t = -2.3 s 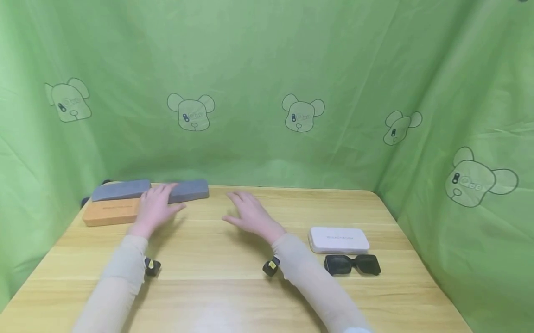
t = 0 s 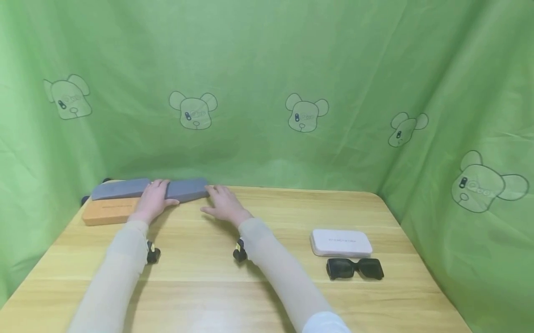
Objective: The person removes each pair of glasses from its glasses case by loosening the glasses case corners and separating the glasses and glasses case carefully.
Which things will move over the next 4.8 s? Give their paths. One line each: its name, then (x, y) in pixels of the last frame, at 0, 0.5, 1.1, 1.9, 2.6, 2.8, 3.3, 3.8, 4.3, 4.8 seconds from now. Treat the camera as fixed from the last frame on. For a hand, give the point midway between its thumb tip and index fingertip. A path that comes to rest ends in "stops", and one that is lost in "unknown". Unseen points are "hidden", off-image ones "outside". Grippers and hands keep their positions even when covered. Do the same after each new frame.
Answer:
gray glasses case: (183, 190) (184, 191) (188, 192) (200, 195) (218, 200) (223, 201) (237, 207) (248, 213) (258, 221) (269, 230)
left hand: (188, 189) (190, 191) (193, 192) (204, 194) (221, 198) (226, 199) (239, 205) (249, 210) (259, 217) (269, 225)
right hand: (217, 196) (217, 195) (217, 191) (227, 190) (244, 195) (249, 197) (262, 204) (272, 210) (283, 218) (292, 226)

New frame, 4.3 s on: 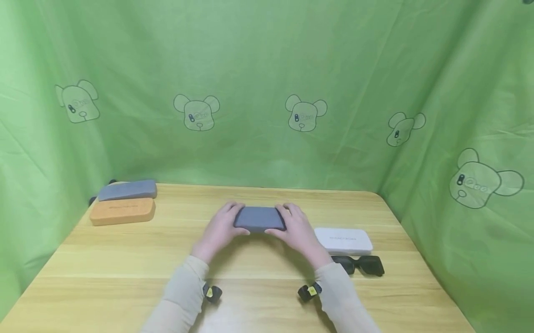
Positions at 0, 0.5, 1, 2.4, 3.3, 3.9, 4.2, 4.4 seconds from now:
gray glasses case: (259, 219) (270, 228) (279, 233) (287, 237) stops
left hand: (261, 216) (270, 224) (279, 230) (288, 236) (282, 234) unknown
right hand: (284, 216) (293, 224) (301, 231) (310, 237) (296, 234) stops

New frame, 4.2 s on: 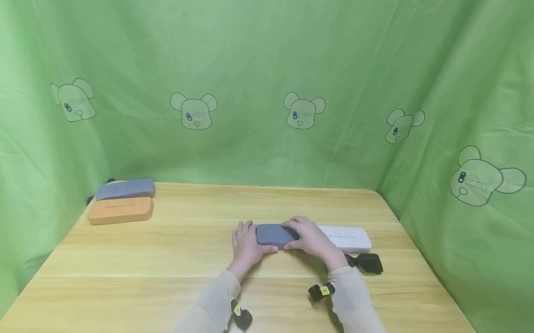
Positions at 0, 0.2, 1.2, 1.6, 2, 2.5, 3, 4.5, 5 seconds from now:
right hand: (295, 234) (296, 232) (298, 223) (299, 215) (297, 214) (299, 214) (299, 222) (297, 232) (299, 232)

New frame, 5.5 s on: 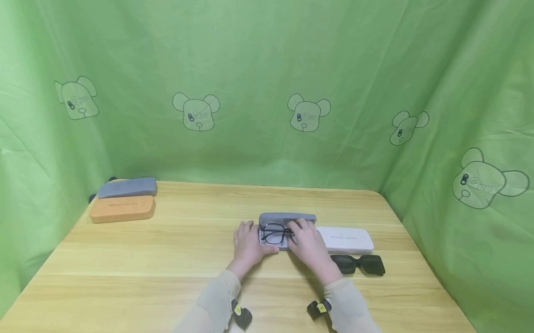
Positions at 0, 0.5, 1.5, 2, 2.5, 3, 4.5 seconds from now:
black-framed clear eyeglasses: (287, 233) (288, 232) (296, 239) (299, 251) (297, 261) stops
right hand: (302, 231) (303, 231) (312, 237) (315, 247) (314, 255) stops

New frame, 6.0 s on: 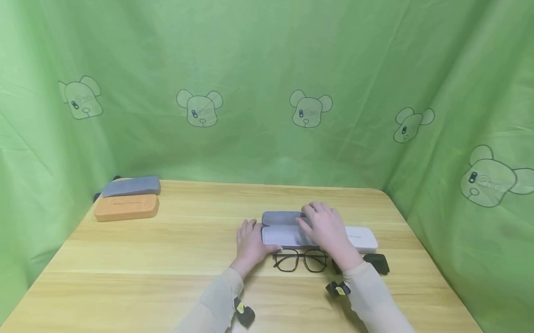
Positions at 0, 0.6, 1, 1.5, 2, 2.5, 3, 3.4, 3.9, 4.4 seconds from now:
right hand: (312, 214) (306, 208) (305, 207) (303, 210) (302, 214) (301, 219) (300, 231) stops

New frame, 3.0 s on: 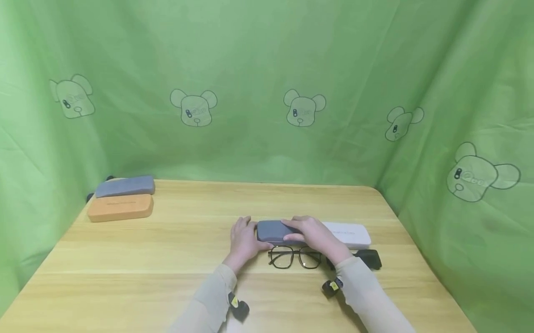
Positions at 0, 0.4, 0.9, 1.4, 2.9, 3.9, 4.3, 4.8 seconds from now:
left hand: (278, 233) (278, 234) (278, 233) (278, 231) (247, 211) (197, 212) (165, 207) (141, 205)
right hand: (295, 229) (295, 230) (296, 230) (297, 228) (293, 206) (239, 211) (215, 215) (193, 216)

